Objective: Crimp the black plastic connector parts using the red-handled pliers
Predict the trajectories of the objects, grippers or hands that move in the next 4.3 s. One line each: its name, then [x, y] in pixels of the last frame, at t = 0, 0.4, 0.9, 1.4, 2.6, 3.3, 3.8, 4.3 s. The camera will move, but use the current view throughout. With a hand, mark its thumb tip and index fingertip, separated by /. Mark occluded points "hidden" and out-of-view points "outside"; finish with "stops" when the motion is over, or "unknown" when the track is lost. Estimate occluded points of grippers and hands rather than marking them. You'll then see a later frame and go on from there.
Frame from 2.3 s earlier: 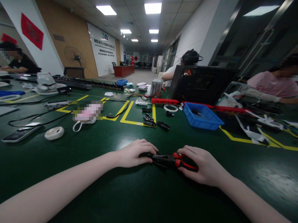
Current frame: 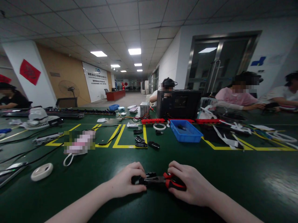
red-handled pliers: [166, 180] [166, 179] [162, 180] [161, 177] [166, 168] [171, 174] [170, 170] [169, 171]
black plastic connector part: [143, 179] [143, 179] [143, 179] [142, 178] [143, 178] [145, 175] [146, 173] [146, 173]
left hand: [146, 190]/[147, 182] [146, 190]/[147, 182] [143, 187]/[144, 181] [141, 182]/[143, 180] [143, 186]/[145, 180] [149, 212]/[156, 216] unknown
right hand: [172, 189]/[169, 177] [172, 186]/[168, 174] [167, 187]/[164, 175] [168, 182]/[162, 168] [170, 171]/[164, 161] [168, 173]/[166, 166] [169, 170]/[166, 165] [164, 174]/[166, 168]

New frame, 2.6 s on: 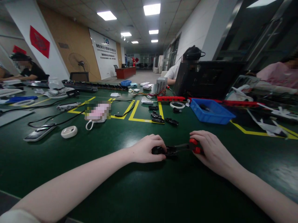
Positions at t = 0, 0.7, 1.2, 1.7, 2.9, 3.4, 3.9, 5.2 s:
red-handled pliers: [190, 146] [197, 152] [195, 148] [193, 148] [179, 138] stops
pink smartphone: [97, 112] [97, 112] [97, 112] [97, 112] [97, 112] [101, 108] [102, 113] [93, 119]
left hand: [165, 158]/[166, 153] [195, 186]/[198, 190] unknown
right hand: [194, 148]/[189, 138] [193, 151]/[192, 143] [193, 148]/[190, 143] [187, 151]/[189, 145] [181, 135]/[178, 133] stops

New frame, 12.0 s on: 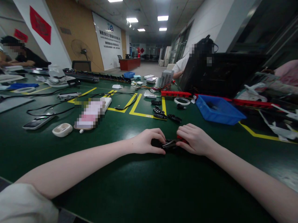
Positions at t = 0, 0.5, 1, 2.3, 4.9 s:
red-handled pliers: [176, 141] [178, 140] [178, 140] [180, 137] [185, 134]
right hand: [175, 142]/[179, 140] [176, 140]/[181, 139] [177, 139]/[180, 138] [179, 135]/[182, 136] [189, 142]/[186, 127]

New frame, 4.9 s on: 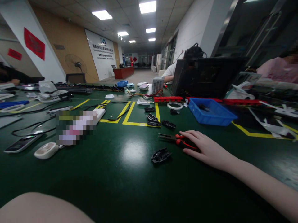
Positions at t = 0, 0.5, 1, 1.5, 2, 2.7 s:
red-handled pliers: [179, 140] [186, 141] [190, 141] [193, 144] [188, 159] [185, 161]
right hand: [183, 149]/[179, 133] [194, 151]/[192, 135] [210, 150]/[198, 133] [198, 154]/[200, 138] [195, 167]/[194, 149] [195, 169]/[194, 150]

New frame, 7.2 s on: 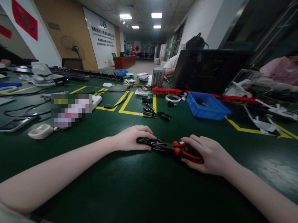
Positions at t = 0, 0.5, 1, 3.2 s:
left hand: [151, 150]/[157, 140] [152, 149]/[156, 140] [152, 150]/[158, 140] outside/[169, 215]

